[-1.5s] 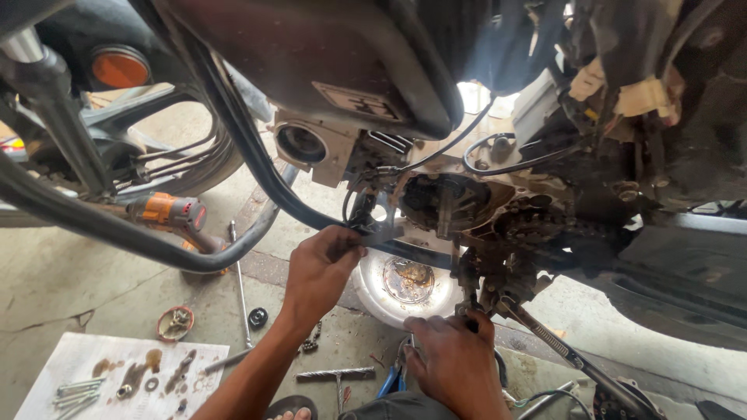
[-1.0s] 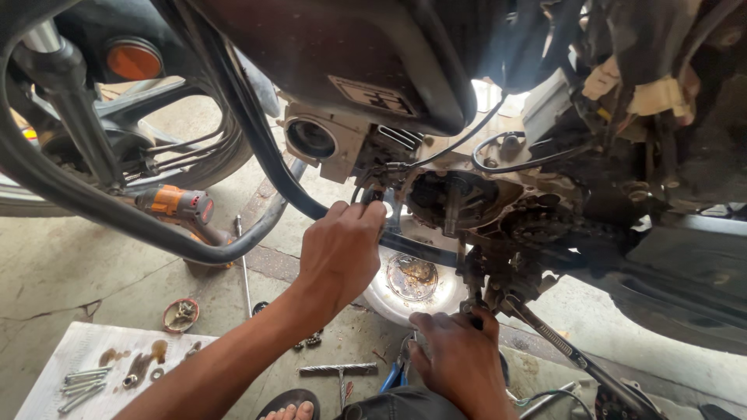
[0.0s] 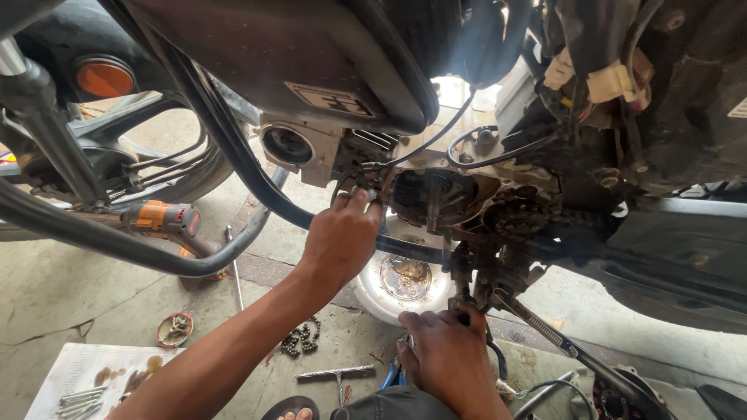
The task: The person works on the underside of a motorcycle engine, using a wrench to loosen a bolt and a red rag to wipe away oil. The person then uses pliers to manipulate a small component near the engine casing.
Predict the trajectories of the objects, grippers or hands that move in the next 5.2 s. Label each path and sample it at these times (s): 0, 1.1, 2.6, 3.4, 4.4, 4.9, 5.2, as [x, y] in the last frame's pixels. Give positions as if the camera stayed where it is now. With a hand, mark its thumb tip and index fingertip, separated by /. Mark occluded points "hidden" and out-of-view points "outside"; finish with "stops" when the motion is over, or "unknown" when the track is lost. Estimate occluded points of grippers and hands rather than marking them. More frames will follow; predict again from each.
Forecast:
flat metal scraper blade: [385, 196] [383, 214] hidden [412, 263] [416, 234] [426, 236] [408, 222]
left hand: [365, 220]/[368, 214] [376, 223]/[366, 234] [382, 256]/[410, 236] [321, 283]/[330, 266] [319, 247]/[321, 216] stops
right hand: [404, 345]/[403, 312] [405, 353]/[408, 322] [382, 272]/[382, 251] [411, 276]/[417, 259] [417, 232]/[411, 237] [427, 240]/[422, 252] [413, 229]/[408, 239]

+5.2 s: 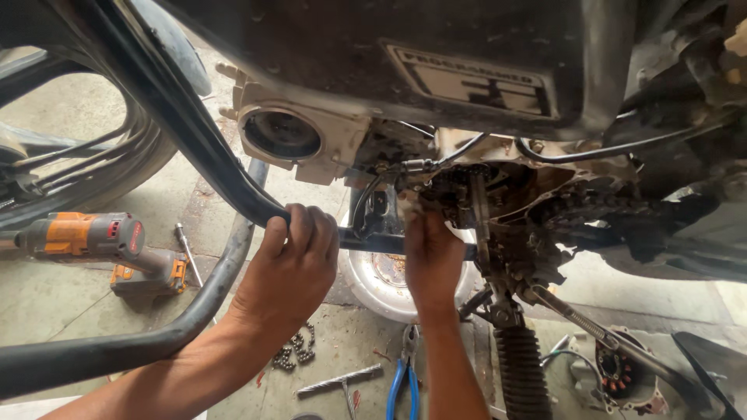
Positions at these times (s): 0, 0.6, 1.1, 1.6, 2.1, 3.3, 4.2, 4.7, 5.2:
flat metal scraper blade: [410, 208] [438, 230] [435, 248] [450, 238] [458, 234] [447, 217] [434, 260] [430, 273] [544, 218]
left hand: [312, 248]/[307, 217] [316, 249]/[311, 216] [317, 249]/[319, 213] [316, 249]/[318, 213] [316, 248]/[318, 211] [320, 248]/[328, 208] [312, 251]/[320, 214] [313, 245]/[321, 207] [307, 238]/[310, 208]
right hand: [416, 216]/[410, 226] [435, 235]/[433, 252] [429, 261]/[427, 246] [445, 251]/[432, 249] [448, 240]/[439, 240] [457, 240]/[445, 230] [410, 286]/[430, 269] [463, 305]/[456, 273] [561, 234]/[566, 222]

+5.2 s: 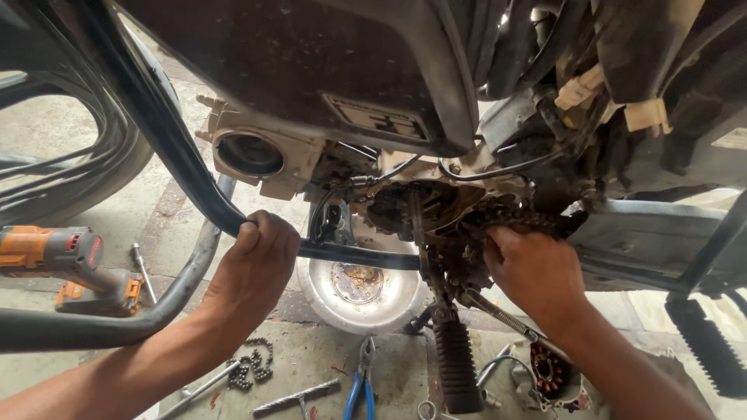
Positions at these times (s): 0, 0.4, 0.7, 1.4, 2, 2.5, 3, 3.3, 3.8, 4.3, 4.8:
flat metal scraper blade: [476, 234] [472, 230] [471, 230] [470, 229] [448, 249] [457, 240] [457, 242] [458, 253] [464, 250] [462, 243] [454, 248]
left hand: [268, 254]/[272, 225] [277, 259]/[275, 230] [276, 259]/[281, 229] [293, 302]/[281, 232] [289, 263]/[271, 254] [290, 262]/[273, 247] [290, 263]/[270, 253] [289, 265]/[270, 250] [291, 263]/[272, 251] stops
right hand: [489, 247]/[494, 238] [483, 241]/[494, 242] [440, 244]/[456, 256] [480, 240]/[485, 229] [460, 266]/[465, 256] [476, 250]/[476, 237] [467, 250]/[471, 240] [464, 262]/[467, 244] [458, 254]/[473, 236] [451, 250]/[467, 239] [445, 254]/[464, 242]

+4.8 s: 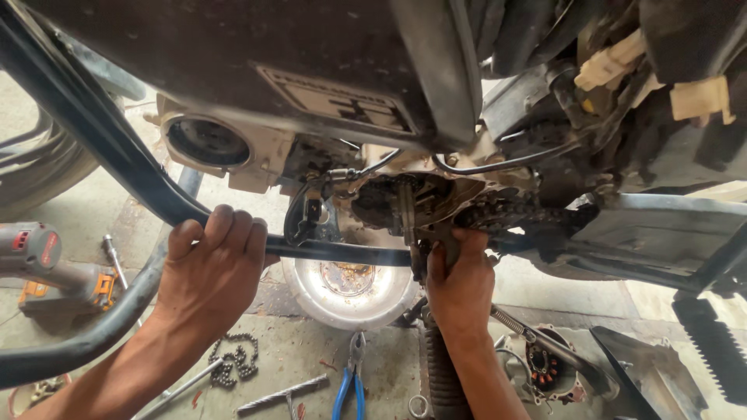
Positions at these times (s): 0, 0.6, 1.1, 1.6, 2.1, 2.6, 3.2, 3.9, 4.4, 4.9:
flat metal scraper blade: [447, 240] [439, 240] [439, 242] [430, 251] [425, 246] [421, 240] [419, 238] [444, 224] [447, 237] hidden
left hand: [272, 256]/[248, 248] [354, 300]/[356, 291] [421, 212]/[419, 216] [425, 213]/[421, 218] [423, 207]/[421, 212] [407, 219]/[406, 218] [417, 220]/[409, 220] [356, 277]/[351, 265] [389, 289]/[384, 274] [398, 298]/[393, 281]
right hand: [438, 247]/[458, 234] [428, 246]/[452, 231] [426, 246]/[451, 230] [417, 245]/[443, 235] [416, 247]/[438, 235] [413, 250]/[434, 228] [412, 251]/[434, 231] [432, 237]/[447, 229] stops

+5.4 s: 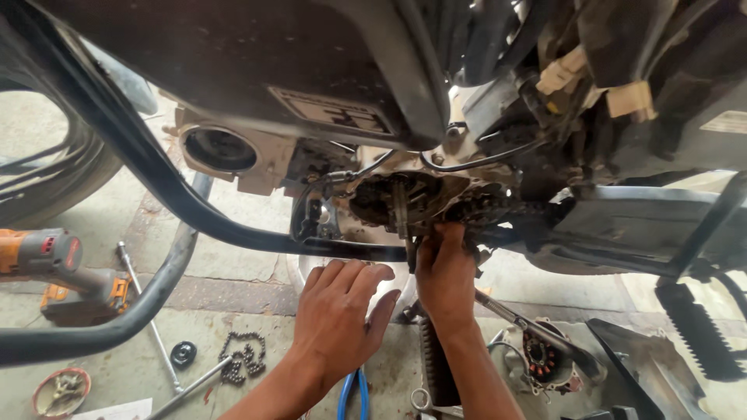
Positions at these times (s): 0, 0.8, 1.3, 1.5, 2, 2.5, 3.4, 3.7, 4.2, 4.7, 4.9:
left hand: [390, 293]/[387, 277] [393, 295]/[389, 278] [393, 295]/[387, 277] [394, 295]/[389, 278] [389, 297]/[385, 277] [384, 295]/[379, 275] [330, 302]/[324, 279] [300, 287]/[294, 264] [131, 321]/[95, 315] [81, 365]/[51, 343] [90, 367]/[54, 346]
right hand: [429, 239]/[440, 228] [433, 236]/[442, 228] [434, 233]/[446, 226] [433, 236]/[445, 229] [434, 235]/[446, 229] [434, 234]/[447, 228] [439, 257]/[450, 246] [436, 247]/[438, 238] [433, 239]/[436, 231] [423, 241]/[427, 234] [418, 240]/[418, 230]

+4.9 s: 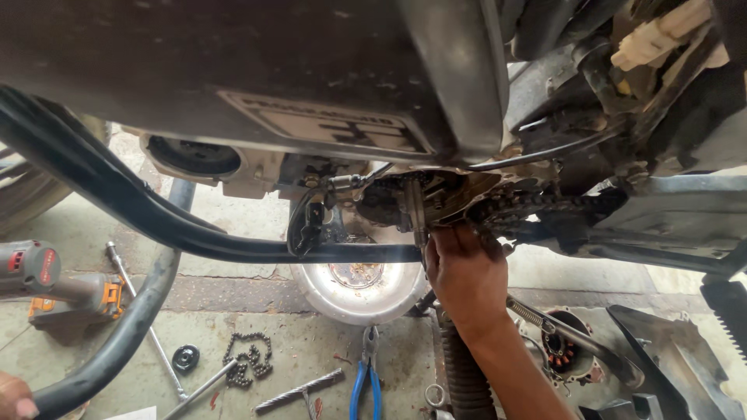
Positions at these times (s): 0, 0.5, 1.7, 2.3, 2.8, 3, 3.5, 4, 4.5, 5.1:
flat metal scraper blade: [445, 238] [452, 238] [448, 238] [444, 238] [441, 240] [439, 237] [437, 242] [439, 237] [423, 233] [429, 238]
left hand: [72, 398]/[27, 380] [80, 398]/[19, 379] [96, 407]/[6, 393] outside/[18, 414] outside [6, 417]/[3, 417] [36, 409]/outside outside outside [66, 395]/outside
right hand: [433, 236]/[433, 224] [442, 233]/[447, 225] [437, 233]/[444, 231] [428, 233]/[437, 229] [430, 233]/[438, 230] [426, 232]/[435, 225] [420, 235]/[424, 230] [426, 231]/[431, 225] [412, 229]/[423, 226] [415, 229]/[430, 228]

